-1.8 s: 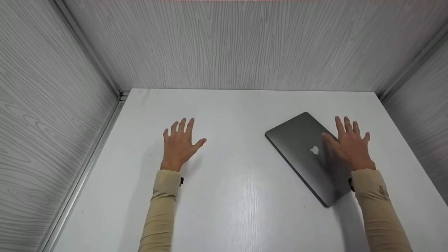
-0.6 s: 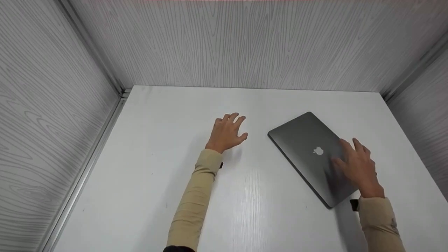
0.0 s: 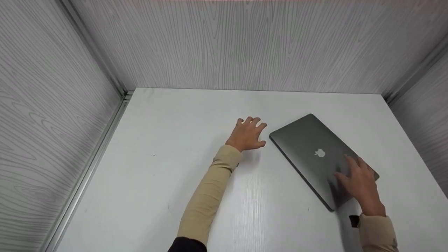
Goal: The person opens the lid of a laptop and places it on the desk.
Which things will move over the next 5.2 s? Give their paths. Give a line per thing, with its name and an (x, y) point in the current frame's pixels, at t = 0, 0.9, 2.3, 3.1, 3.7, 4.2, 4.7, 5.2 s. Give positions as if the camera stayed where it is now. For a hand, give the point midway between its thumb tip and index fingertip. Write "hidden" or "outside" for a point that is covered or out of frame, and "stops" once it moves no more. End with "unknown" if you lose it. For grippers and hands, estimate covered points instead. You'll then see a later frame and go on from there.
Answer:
gray MacBook laptop: (321, 155) (321, 155) (320, 155) (320, 155) (320, 155) (317, 154) (314, 154) (308, 152)
left hand: (261, 129) (268, 135) (283, 144) (286, 145) (287, 146) (284, 147) (280, 148) (276, 148)
right hand: (336, 162) (341, 174) (331, 182) (326, 184) (325, 184) (324, 183) (323, 182) (321, 178)

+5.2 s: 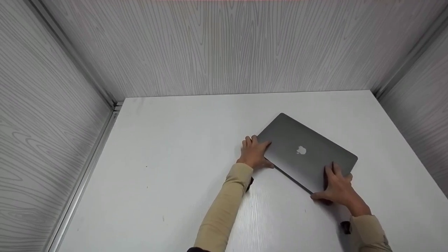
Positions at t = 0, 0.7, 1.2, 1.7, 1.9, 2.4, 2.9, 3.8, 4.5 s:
gray MacBook laptop: (302, 153) (295, 151) (292, 152) (285, 151) (284, 151) (280, 152) (276, 154) (272, 155) (270, 155)
left hand: (270, 150) (264, 153) (262, 154) (256, 155) (255, 157) (253, 159) (249, 164) (244, 163) (242, 163)
right hand: (316, 178) (311, 175) (310, 174) (305, 172) (304, 172) (302, 172) (299, 172) (302, 174) (298, 173)

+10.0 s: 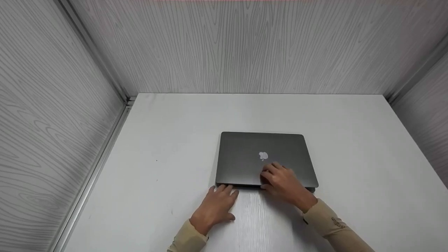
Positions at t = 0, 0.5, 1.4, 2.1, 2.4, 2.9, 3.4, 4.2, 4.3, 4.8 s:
right hand: (258, 177) (260, 178) (261, 173) (268, 170) (276, 170) (293, 170) (304, 169) (311, 164) (311, 161) (316, 148)

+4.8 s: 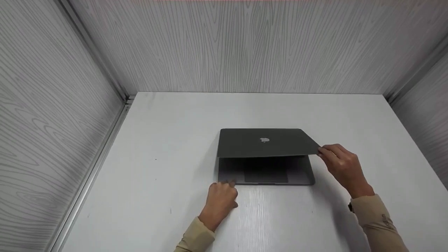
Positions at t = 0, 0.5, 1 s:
right hand: (315, 148) (319, 136) (318, 124)

